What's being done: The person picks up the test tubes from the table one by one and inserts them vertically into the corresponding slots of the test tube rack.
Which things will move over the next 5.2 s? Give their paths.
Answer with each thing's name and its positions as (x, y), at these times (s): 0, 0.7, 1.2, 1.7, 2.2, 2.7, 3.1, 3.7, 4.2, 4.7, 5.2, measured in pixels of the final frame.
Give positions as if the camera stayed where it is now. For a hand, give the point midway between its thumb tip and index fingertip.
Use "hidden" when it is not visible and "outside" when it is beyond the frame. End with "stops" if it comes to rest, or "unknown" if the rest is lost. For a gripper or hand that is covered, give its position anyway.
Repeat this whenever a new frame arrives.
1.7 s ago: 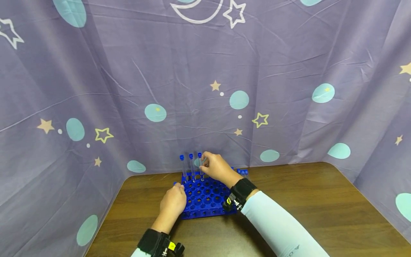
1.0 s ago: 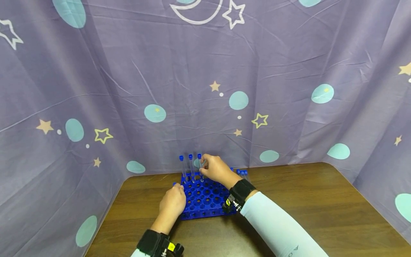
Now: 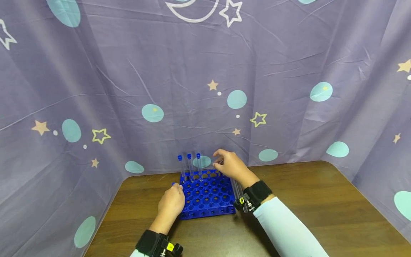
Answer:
right hand: (208, 161) (228, 160) (235, 163) (242, 166) (243, 170) (243, 173) (242, 175) stops

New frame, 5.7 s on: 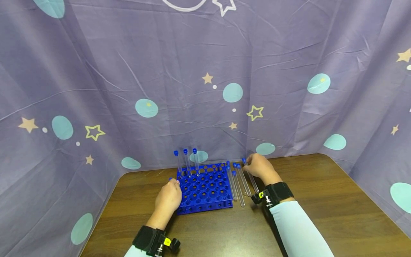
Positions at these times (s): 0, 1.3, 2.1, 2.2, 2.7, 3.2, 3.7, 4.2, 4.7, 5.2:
clear test tube with blue cap: (251, 176) (246, 161) (245, 156) (245, 156) (245, 154) (243, 152) (237, 151) (220, 153) (206, 152) (204, 158)
right hand: (241, 166) (238, 149) (239, 146) (240, 145) (240, 144) (239, 143) (234, 142) (215, 143) (201, 142) (198, 149)

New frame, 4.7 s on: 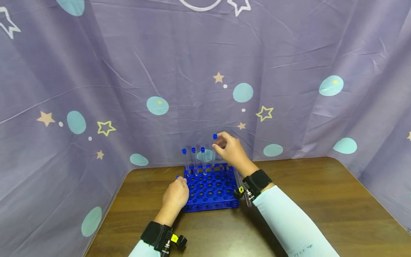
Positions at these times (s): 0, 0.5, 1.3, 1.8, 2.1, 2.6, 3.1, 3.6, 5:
clear test tube with blue cap: (214, 151) (211, 158) (213, 161) stops
right hand: (210, 142) (206, 148) (207, 153) (207, 154) (215, 152) (232, 153) (239, 159) (243, 164) (245, 172)

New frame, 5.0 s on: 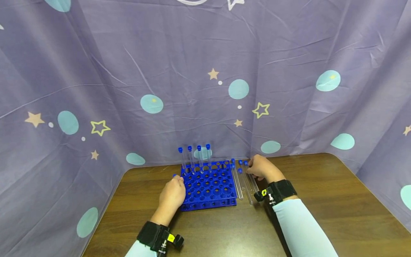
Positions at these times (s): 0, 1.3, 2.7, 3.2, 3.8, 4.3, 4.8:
clear test tube with blue cap: (252, 178) (254, 178) (250, 165) (248, 159) (246, 152) (243, 148) (236, 147)
right hand: (243, 169) (244, 169) (242, 156) (242, 150) (241, 144) (240, 141) (234, 140)

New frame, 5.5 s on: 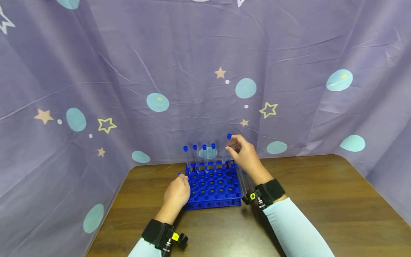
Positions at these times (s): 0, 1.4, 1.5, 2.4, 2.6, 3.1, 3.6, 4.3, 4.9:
right hand: (223, 143) (218, 152) (219, 152) (224, 150) (230, 149) (240, 156) (245, 164) (245, 168) (249, 170)

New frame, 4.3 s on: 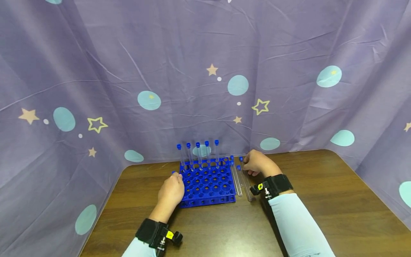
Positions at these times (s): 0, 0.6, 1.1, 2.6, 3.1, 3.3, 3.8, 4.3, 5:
clear test tube with blue cap: (248, 174) (252, 172) (252, 172) (251, 172) (250, 168) (249, 164) (243, 153) (241, 143) (228, 148)
right hand: (239, 166) (243, 167) (243, 167) (243, 167) (242, 163) (241, 157) (236, 146) (234, 138) (224, 141)

